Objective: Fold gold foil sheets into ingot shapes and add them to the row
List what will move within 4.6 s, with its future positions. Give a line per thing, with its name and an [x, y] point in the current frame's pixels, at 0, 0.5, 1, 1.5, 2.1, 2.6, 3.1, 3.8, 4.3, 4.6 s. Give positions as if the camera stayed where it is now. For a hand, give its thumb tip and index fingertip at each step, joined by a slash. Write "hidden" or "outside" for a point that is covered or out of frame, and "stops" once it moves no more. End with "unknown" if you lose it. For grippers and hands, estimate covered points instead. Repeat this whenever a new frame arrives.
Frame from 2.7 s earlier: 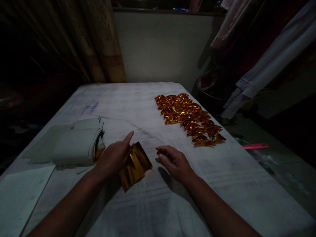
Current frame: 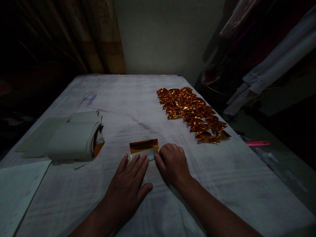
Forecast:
gold foil sheet: [144, 150] [144, 150] [144, 150] [144, 151] [143, 151] [144, 151] [144, 151] [145, 161] [147, 157] [144, 159]
left hand: [152, 184]/[150, 161] [150, 181]/[150, 161] [151, 182]/[148, 162] [147, 186]/[140, 164] [139, 178]/[137, 168] [137, 163]/[135, 154] [137, 162]/[136, 158] [133, 155]/[131, 140] [132, 158]/[134, 143] [130, 157]/[133, 143]
right hand: [156, 152]/[160, 158] [158, 153]/[156, 151] [146, 179]/[143, 158] [153, 173]/[153, 153] [157, 170]/[153, 155] [155, 159]/[153, 144] [154, 160]/[152, 150] [159, 157]/[156, 141] [161, 152]/[159, 138] [156, 159]/[154, 142]

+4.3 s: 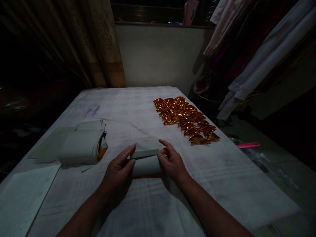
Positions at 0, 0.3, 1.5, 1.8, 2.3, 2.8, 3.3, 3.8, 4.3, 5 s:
gold foil sheet: [147, 159] [144, 161] [145, 162] [143, 159] [142, 157] stops
left hand: [133, 159]/[135, 147] [132, 159]/[134, 147] [144, 174]/[144, 157] [137, 170]/[139, 167] [134, 161]/[133, 155] [149, 178]/[152, 164] [149, 180]/[152, 163] stops
right hand: [158, 153]/[157, 141] [154, 160]/[153, 146] [154, 168]/[148, 161] [151, 169]/[148, 164] [152, 156]/[151, 158] [151, 156]/[151, 158] [152, 154]/[151, 157] [152, 155]/[152, 157] [152, 154]/[152, 157] [153, 169]/[148, 157]

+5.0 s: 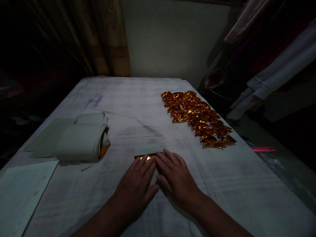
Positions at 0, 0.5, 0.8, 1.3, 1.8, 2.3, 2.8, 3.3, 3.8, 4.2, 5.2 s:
left hand: [157, 184]/[158, 163] [146, 184]/[147, 164] [141, 183]/[141, 165] [136, 179]/[142, 164] [136, 180]/[142, 164] [136, 181]/[142, 166] [143, 179]/[146, 165] [136, 185]/[139, 168] [141, 186]/[145, 173] [137, 183]/[144, 176] [139, 176]/[145, 174]
right hand: [160, 172]/[154, 157] [155, 177]/[154, 157] [152, 175]/[154, 155] [151, 176]/[152, 156] [152, 177]/[155, 156] [150, 180]/[150, 160] [152, 177]/[154, 156] [153, 177]/[154, 156] [156, 175]/[156, 154] unknown

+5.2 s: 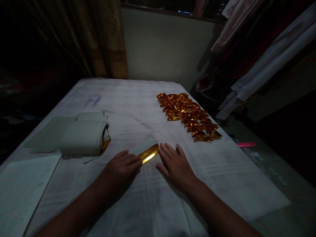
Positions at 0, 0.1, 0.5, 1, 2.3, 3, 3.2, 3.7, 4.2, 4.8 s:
left hand: [139, 166]/[144, 164] [139, 165]/[144, 165] [140, 166]/[143, 163] [141, 162]/[143, 159] [135, 164]/[141, 159] [135, 164]/[140, 158] [135, 164]/[141, 159] [137, 164]/[141, 159] [143, 167]/[145, 159] [137, 171]/[138, 161]
right hand: [158, 163]/[157, 148] [155, 161]/[154, 150] [145, 163]/[143, 158] [144, 159]/[142, 156] [146, 154]/[147, 157] [146, 154]/[148, 157] [146, 154]/[147, 157] [144, 156]/[147, 154] [149, 155]/[151, 155] [149, 155]/[151, 155]

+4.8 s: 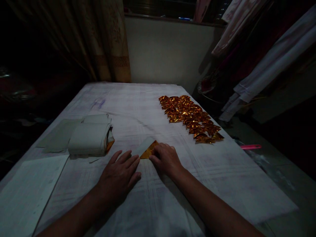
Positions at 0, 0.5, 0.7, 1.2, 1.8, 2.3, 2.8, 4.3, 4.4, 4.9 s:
gold foil sheet: [147, 149] [149, 149] [149, 148] [151, 148] [146, 156] [149, 157] [148, 156] [149, 155] [149, 155] [145, 156]
left hand: [139, 171]/[140, 161] [147, 168]/[148, 156] [147, 166]/[147, 157] [147, 157]/[149, 157] [139, 158]/[144, 157] [146, 160]/[143, 164] [145, 160]/[143, 164] [146, 160]/[145, 162] [146, 161]/[145, 162] [137, 158]/[143, 151]
right hand: [151, 156]/[153, 156] [150, 156]/[153, 155] [151, 156]/[153, 156] [165, 151]/[157, 144] [150, 163]/[149, 162] [153, 163]/[153, 164] [154, 159]/[157, 162] [160, 158]/[157, 159] [157, 160]/[153, 158] [150, 166]/[151, 163]

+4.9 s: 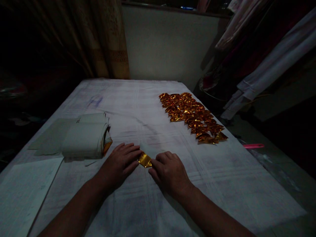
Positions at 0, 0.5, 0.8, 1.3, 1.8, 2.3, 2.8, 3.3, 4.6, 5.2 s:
gold foil sheet: [145, 158] [145, 159] [147, 159] [148, 156] [148, 157] [144, 157] [150, 155] [140, 159] [152, 154] [148, 151]
left hand: [136, 160]/[142, 152] [141, 162]/[142, 157] [142, 162]/[142, 161] [141, 158]/[140, 158] [138, 159]/[141, 160] [138, 159]/[138, 161] [149, 174]/[151, 156] [136, 173]/[141, 158] [142, 155]/[145, 155] [152, 177]/[156, 165]
right hand: [150, 168]/[152, 165] [148, 166]/[151, 162] [151, 162]/[152, 162] [155, 156]/[156, 158] [158, 154]/[155, 156] [147, 172]/[147, 153] [149, 174]/[151, 153] [139, 172]/[141, 153] [170, 163]/[160, 148] [160, 160]/[154, 154]

